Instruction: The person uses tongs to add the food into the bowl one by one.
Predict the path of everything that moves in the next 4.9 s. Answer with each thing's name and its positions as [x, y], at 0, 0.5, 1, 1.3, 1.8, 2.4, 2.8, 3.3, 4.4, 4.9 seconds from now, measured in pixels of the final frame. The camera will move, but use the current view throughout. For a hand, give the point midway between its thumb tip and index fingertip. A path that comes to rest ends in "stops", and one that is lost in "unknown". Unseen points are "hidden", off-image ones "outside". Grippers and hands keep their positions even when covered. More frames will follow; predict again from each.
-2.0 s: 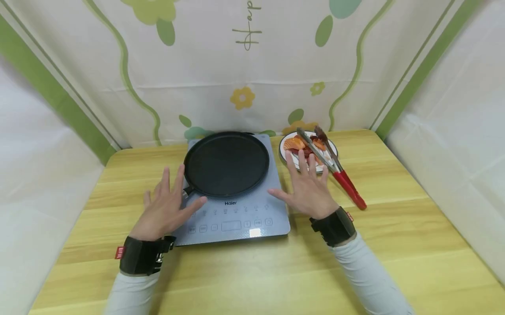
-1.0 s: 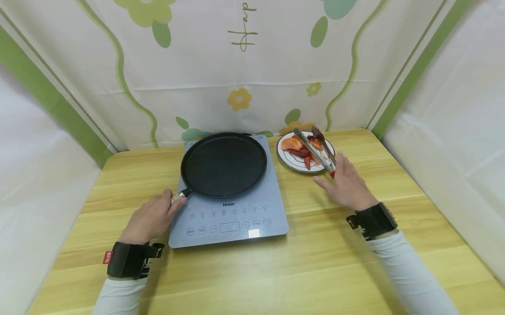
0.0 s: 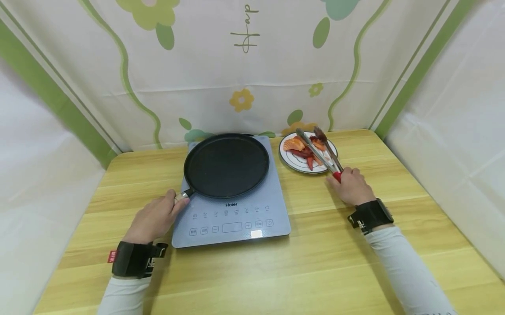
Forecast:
metal tongs with red handles: [333, 167] [333, 167] [333, 167] [332, 167] [332, 166] [335, 163] [337, 161] [333, 160] [323, 162] [323, 161]
right hand: [338, 179] [339, 177] [338, 177] [339, 177] [339, 177] [341, 173] [344, 169] [341, 168] [336, 171] [335, 171]

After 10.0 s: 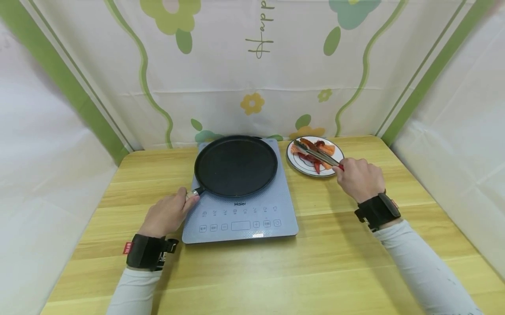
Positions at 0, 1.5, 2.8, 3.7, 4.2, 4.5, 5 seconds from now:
metal tongs with red handles: [331, 161] [329, 156] [315, 160] [304, 161] [299, 163] [297, 164] [294, 166]
orange salmon slice: [297, 147] [292, 138] [277, 140] [265, 144] [260, 147] [258, 149] [256, 151]
right hand: [342, 173] [338, 168] [323, 169] [313, 172] [307, 173] [305, 174] [304, 176]

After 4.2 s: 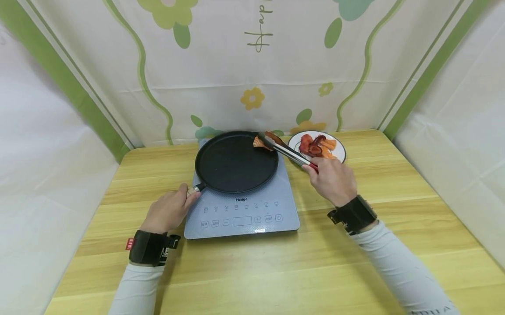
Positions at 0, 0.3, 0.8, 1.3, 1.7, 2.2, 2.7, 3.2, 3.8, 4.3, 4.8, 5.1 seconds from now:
metal tongs with red handles: [300, 158] [298, 159] [295, 161] [295, 162] [294, 162] [297, 160] [303, 161] [309, 162] [314, 164] [319, 167] [327, 170] [330, 171]
right hand: [308, 168] [306, 169] [305, 172] [304, 173] [303, 174] [307, 172] [314, 174] [319, 175] [324, 179] [327, 181] [333, 182] [337, 184]

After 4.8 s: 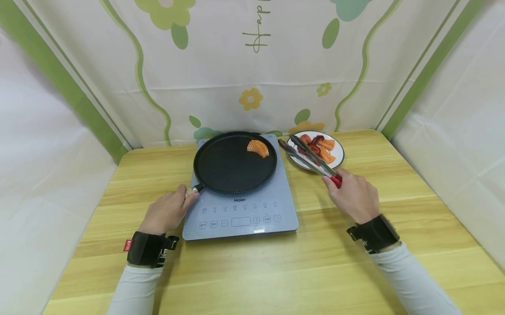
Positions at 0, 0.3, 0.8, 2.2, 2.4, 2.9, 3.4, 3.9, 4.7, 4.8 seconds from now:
metal tongs with red handles: [325, 170] [329, 171] [334, 172] [342, 172] stops
right hand: [332, 182] [335, 184] [339, 184] [349, 185] stops

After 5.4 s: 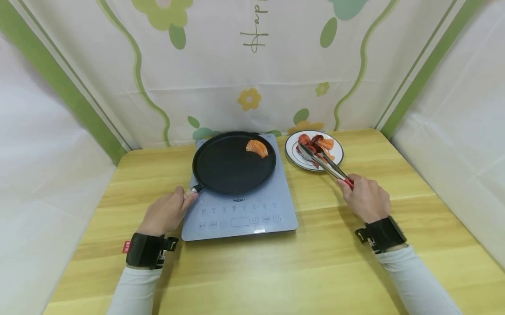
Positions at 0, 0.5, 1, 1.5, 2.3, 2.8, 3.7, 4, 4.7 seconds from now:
metal tongs with red handles: [339, 172] [337, 172] [334, 172] [333, 172] [330, 172] [328, 172] [316, 176] [310, 176] [298, 178]
round dark red meat piece: [310, 148] [307, 147] [305, 147] [303, 147] [298, 147] [296, 147] [283, 150] [277, 152] [265, 155]
right hand: [345, 184] [342, 183] [340, 183] [340, 184] [336, 184] [335, 185] [324, 189] [320, 191] [308, 192]

